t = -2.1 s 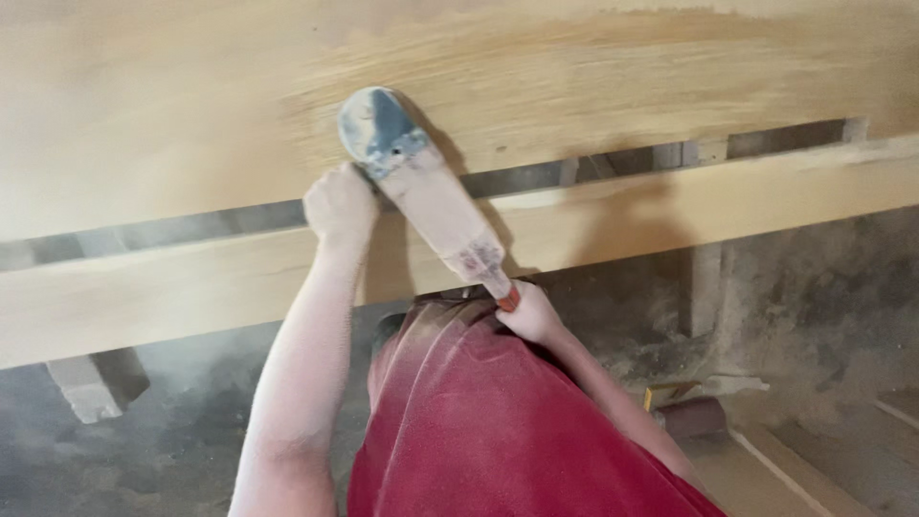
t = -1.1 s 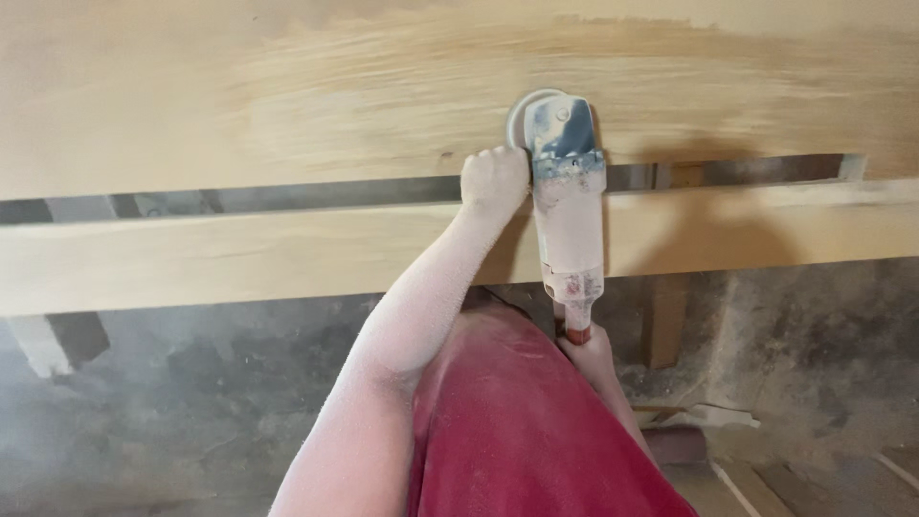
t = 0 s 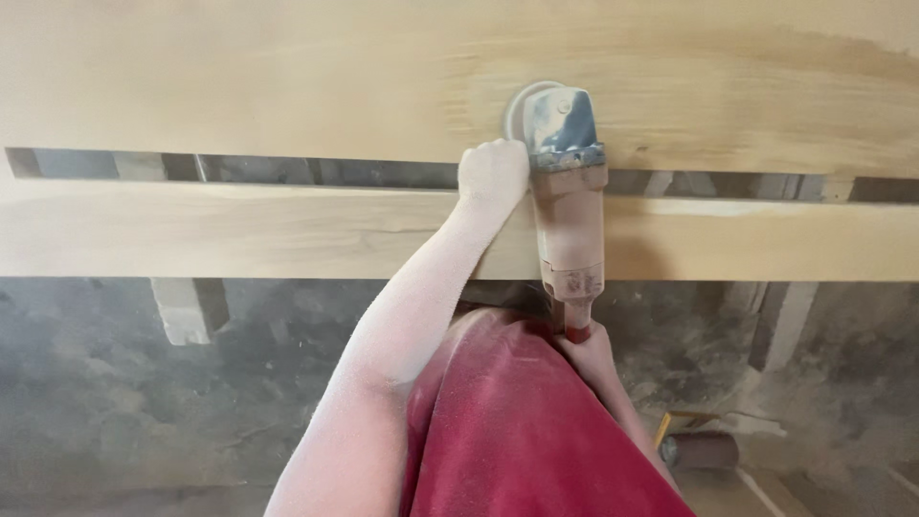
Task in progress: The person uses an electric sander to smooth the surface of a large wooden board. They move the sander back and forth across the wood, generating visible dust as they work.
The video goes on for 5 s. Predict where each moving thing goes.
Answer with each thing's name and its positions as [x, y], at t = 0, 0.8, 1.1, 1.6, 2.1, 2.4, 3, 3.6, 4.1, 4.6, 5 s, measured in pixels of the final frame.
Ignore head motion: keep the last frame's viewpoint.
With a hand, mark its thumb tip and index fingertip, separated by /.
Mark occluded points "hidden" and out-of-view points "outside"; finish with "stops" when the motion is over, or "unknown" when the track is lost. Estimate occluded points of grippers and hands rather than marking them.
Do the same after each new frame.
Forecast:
electric disc sander: [567, 208] [514, 211] [553, 215] [626, 221] [608, 209] [582, 201] [525, 184] [479, 182] [525, 188] [556, 181] [541, 181]
left hand: [510, 160]/[510, 167] [461, 178]/[455, 179] [503, 180]/[500, 186] [578, 170]/[577, 177] [559, 158]/[558, 164] [525, 151]/[525, 158] [465, 140]/[464, 148] [413, 152]/[410, 157] [469, 149]/[467, 156] [496, 128]/[496, 133] [478, 132]/[481, 135]
right hand: [555, 336]/[559, 327] [539, 337]/[544, 324] [561, 343]/[563, 323] [600, 349]/[604, 343] [585, 340]/[588, 336] [570, 333]/[575, 331] [539, 317]/[543, 307] [519, 318]/[522, 304] [539, 324]/[543, 310] [547, 318]/[551, 317] [536, 317]/[541, 314]

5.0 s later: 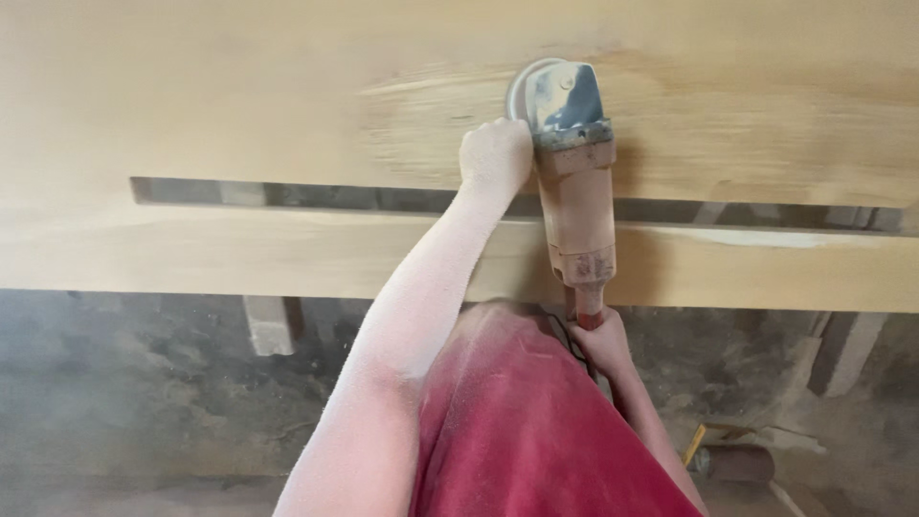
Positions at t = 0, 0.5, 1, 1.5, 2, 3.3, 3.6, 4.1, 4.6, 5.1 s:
electric disc sander: [576, 187] [539, 183] [516, 196] [571, 203] [567, 204] [589, 179] [618, 184] [539, 155] [522, 171] [625, 200]
left hand: [513, 139]/[516, 143] [474, 139]/[474, 148] [458, 164]/[455, 170] [516, 160]/[514, 165] [512, 159]/[510, 165] [526, 134]/[525, 138] [562, 126]/[562, 129] [480, 127]/[473, 131] [458, 147]/[447, 150] [570, 151]/[568, 156]
right hand: [571, 323]/[576, 320] [552, 316]/[557, 312] [546, 331]/[549, 315] [569, 334]/[574, 322] [560, 332]/[572, 327] [583, 314]/[593, 308] [595, 329]/[606, 327] [570, 304]/[584, 303] [569, 307]/[578, 296] [613, 337]/[620, 327]

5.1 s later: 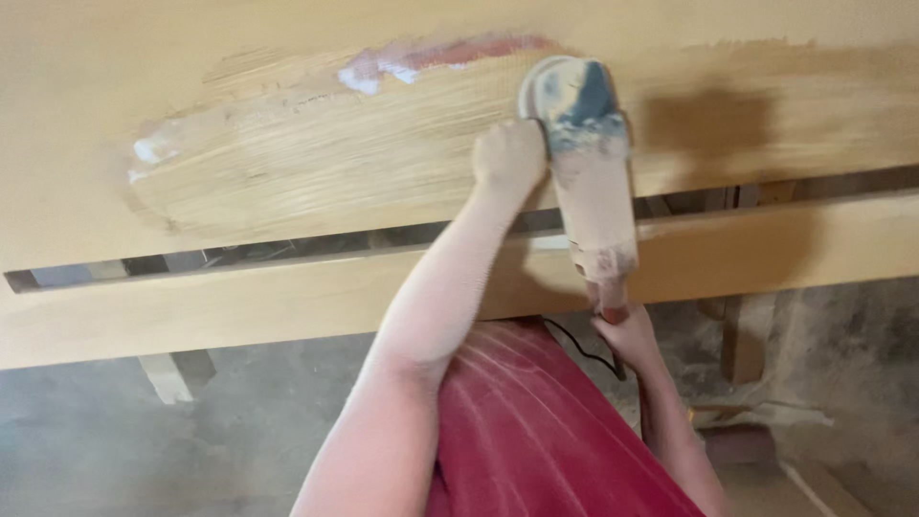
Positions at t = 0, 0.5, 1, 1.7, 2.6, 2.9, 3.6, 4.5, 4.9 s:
electric disc sander: [590, 184] [573, 184] [561, 174] [481, 171] [582, 189] [639, 186] [586, 180] [480, 179] [540, 207]
left hand: [530, 141]/[529, 145] [507, 149]/[508, 153] [498, 138]/[496, 139] [419, 154]/[416, 157] [525, 145]/[523, 152] [585, 137]/[585, 143] [525, 136]/[526, 139] [415, 159]/[414, 162] [480, 172]/[478, 178]
right hand: [595, 319]/[602, 309] [580, 321]/[586, 316] [573, 314]/[581, 306] [536, 304]/[541, 293] [586, 325]/[593, 320] [616, 330]/[621, 327] [583, 319]/[589, 317] [538, 311]/[543, 296] [564, 335]/[567, 320]

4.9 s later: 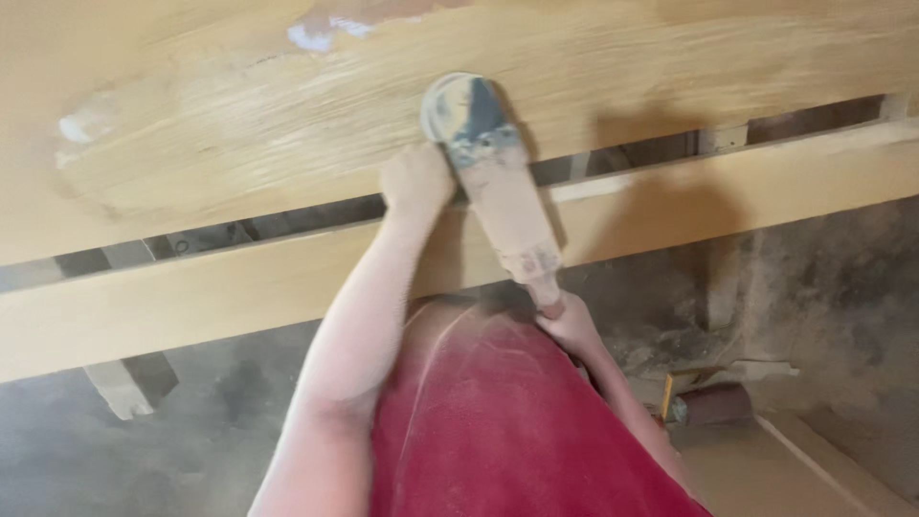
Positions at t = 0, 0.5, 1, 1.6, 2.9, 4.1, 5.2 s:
electric disc sander: [498, 191] [578, 189] [505, 191] [536, 192] [461, 192] [454, 186] [418, 206]
left hand: [434, 162]/[433, 168] [514, 145]/[515, 149] [437, 160]/[436, 167] [475, 164]/[475, 171] [389, 166]/[392, 172] [376, 157]/[381, 159] [347, 178]/[350, 184]
right hand: [536, 316]/[539, 301] [576, 323]/[582, 315] [533, 317]/[535, 303] [562, 320]/[562, 305] [505, 318]/[512, 309] [502, 308]/[507, 299] [476, 324]/[481, 309]

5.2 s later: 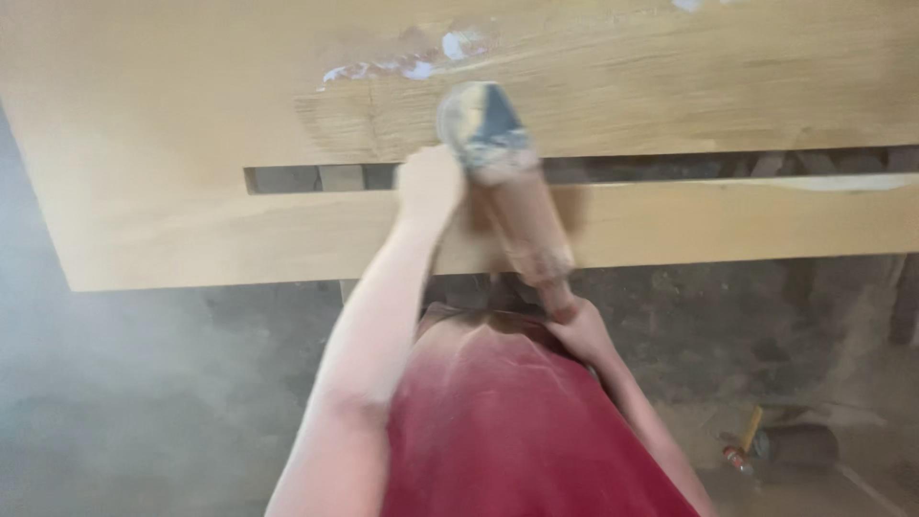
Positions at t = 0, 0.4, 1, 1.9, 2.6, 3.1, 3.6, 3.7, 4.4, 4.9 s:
electric disc sander: [510, 197] [575, 203] [509, 189] [503, 189] [582, 187] [503, 148] [434, 135] [440, 137] [484, 149] [467, 150]
left hand: [448, 160]/[449, 167] [515, 162]/[515, 164] [438, 151]/[438, 157] [445, 160]/[439, 165] [519, 139]/[519, 140] [414, 118]/[417, 116] [328, 119]/[327, 113] [337, 121]/[335, 115] [391, 130]/[398, 130] [371, 146]/[375, 149]
right hand: [547, 322]/[553, 308] [578, 331]/[582, 321] [535, 318]/[540, 310] [549, 317]/[553, 307] [557, 285]/[559, 266] [516, 266]/[526, 259] [506, 254]/[519, 252] [505, 258]/[517, 253] [478, 276]/[481, 258] [490, 276]/[486, 250]

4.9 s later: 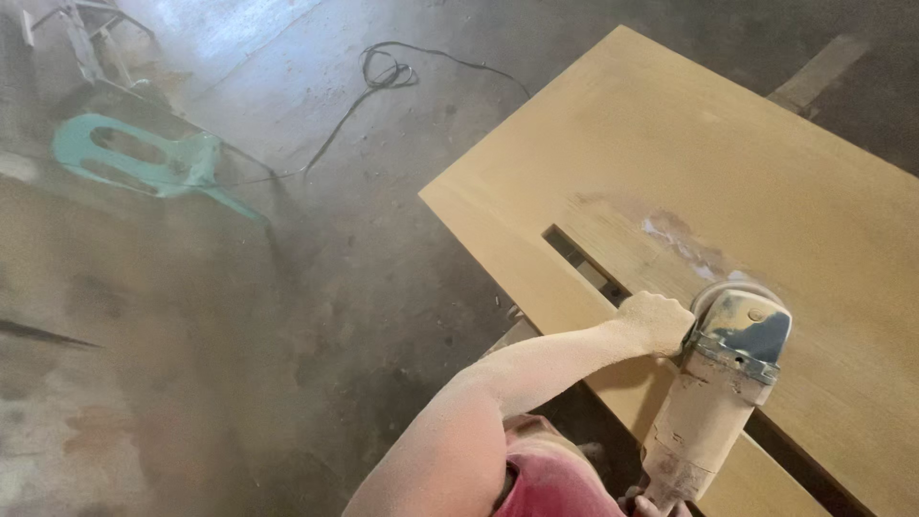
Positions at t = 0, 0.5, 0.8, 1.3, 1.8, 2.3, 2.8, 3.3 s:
electric disc sander: [714, 396] [691, 398] [699, 402] [753, 447] outside outside outside outside
left hand: [673, 337]/[668, 338] [658, 338]/[650, 340] [657, 347]/[657, 345] [714, 397]/[715, 388] [762, 467]/[805, 447] [854, 446]/[911, 480] [834, 430]/outside [822, 405]/outside
right hand: [623, 481]/[631, 461] [619, 492]/[628, 467] [622, 494]/[632, 470] outside outside outside outside outside

